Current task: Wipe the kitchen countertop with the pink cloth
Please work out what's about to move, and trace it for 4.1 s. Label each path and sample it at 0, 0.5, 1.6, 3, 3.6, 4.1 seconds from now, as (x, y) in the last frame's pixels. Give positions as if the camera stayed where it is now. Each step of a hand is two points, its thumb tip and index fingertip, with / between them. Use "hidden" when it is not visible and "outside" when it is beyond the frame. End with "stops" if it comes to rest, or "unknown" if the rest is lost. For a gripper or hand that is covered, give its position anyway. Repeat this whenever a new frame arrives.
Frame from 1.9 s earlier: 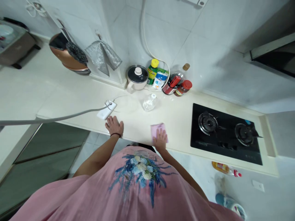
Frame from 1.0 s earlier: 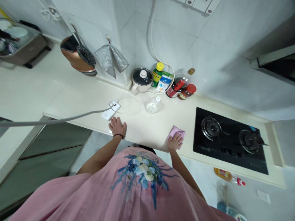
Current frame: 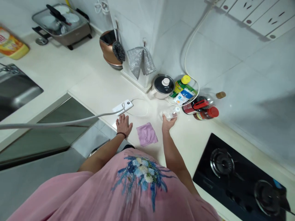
pink cloth: (147, 134) (147, 134) (147, 134) (156, 107) (166, 112) (155, 111)
clear plastic water bottle: (170, 114) (165, 136) (203, 149) stops
right hand: (165, 114)/(177, 114) (166, 133)/(163, 135) (179, 148)/(179, 144) (150, 109)/(153, 103) (160, 114)/(164, 108) (149, 112)/(152, 106)

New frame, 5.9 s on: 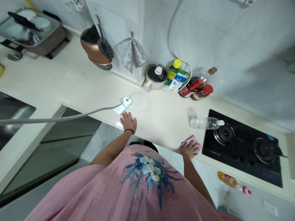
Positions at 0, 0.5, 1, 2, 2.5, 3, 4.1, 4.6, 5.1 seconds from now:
pink cloth: (192, 145) (149, 131) (192, 152) (172, 119) (174, 104) (141, 114) (129, 89) (143, 108) (125, 98)
white power bank: (123, 106) (123, 106) (123, 106) (123, 106) (123, 106) (123, 106) (121, 100) (122, 105) (110, 99)
left hand: (134, 119)/(129, 113) (134, 119)/(129, 113) (135, 119)/(129, 113) (134, 119)/(129, 113) (134, 119)/(129, 114) (133, 120)/(129, 114) (140, 97)/(137, 94) (147, 115)/(148, 108) (128, 104)/(128, 96)
right hand: (186, 142)/(194, 141) (143, 137)/(143, 129) (187, 151)/(192, 147) (166, 122)/(167, 115) (166, 106)/(170, 103) (140, 118)/(143, 109) (172, 136)/(181, 136) stops

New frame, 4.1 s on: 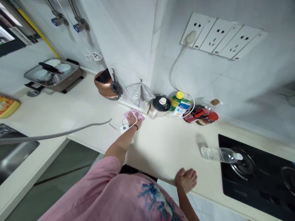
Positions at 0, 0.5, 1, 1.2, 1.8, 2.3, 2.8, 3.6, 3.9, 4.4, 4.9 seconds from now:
pink cloth: (134, 117) (149, 136) (130, 127) (129, 123) (130, 143) (143, 154) (134, 133) (146, 144) (144, 127) (149, 127) (169, 142)
white power bank: (126, 129) (128, 134) (116, 130) stops
left hand: (145, 124)/(142, 121) (154, 144)/(154, 136) (134, 133)/(133, 124) (134, 129)/(133, 121) (133, 149)/(134, 140) (146, 162)/(149, 152) (139, 139)/(139, 130) (148, 153)/(151, 143) (148, 132)/(148, 125) (154, 132)/(153, 125) (172, 151)/(175, 144)

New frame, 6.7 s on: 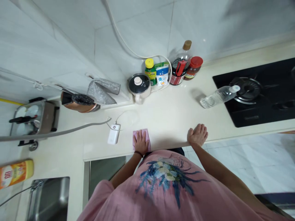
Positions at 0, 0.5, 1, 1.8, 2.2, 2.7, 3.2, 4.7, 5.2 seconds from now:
pink cloth: (142, 140) (137, 122) (142, 136) (152, 118) (145, 144) (136, 120) (136, 141) (147, 117) (158, 136)
left hand: (147, 140)/(144, 131) (142, 122)/(138, 115) (148, 137)/(145, 129) (158, 119)/(154, 111) (151, 145)/(148, 135) (140, 119)/(137, 113) (141, 140)/(138, 133) (153, 118)/(150, 110) (164, 139)/(163, 129)

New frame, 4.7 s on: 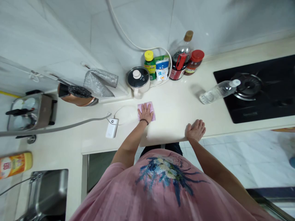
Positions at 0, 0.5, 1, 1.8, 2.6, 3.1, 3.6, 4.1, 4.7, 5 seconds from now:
pink cloth: (146, 112) (156, 131) (158, 109) (147, 113) (134, 118) (130, 133) (142, 119) (153, 129) (155, 119) (156, 118)
left hand: (152, 113)/(149, 106) (162, 134)/(162, 124) (165, 111)/(162, 102) (153, 114)/(150, 106) (139, 118)/(135, 111) (135, 132)/(131, 125) (147, 119)/(143, 112) (159, 132)/(158, 122) (161, 122)/(159, 113) (162, 121)/(160, 112)

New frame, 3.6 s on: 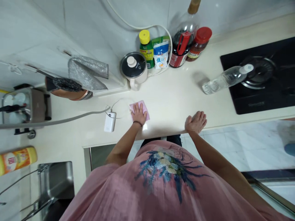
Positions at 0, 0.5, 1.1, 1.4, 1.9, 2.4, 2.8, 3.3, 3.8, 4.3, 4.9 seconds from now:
pink cloth: (140, 112) (152, 122) (154, 112) (155, 111) (126, 115) (142, 127) (137, 115) (145, 125) (136, 110) (158, 126) (131, 124)
left hand: (145, 112)/(141, 104) (158, 125)/(157, 115) (160, 114)/(158, 105) (161, 114)/(159, 104) (132, 115)/(126, 108) (148, 128)/(144, 119) (143, 116)/(139, 108) (151, 127)/(148, 117) (142, 110)/(136, 103) (164, 131)/(163, 120) (136, 122)/(131, 115)

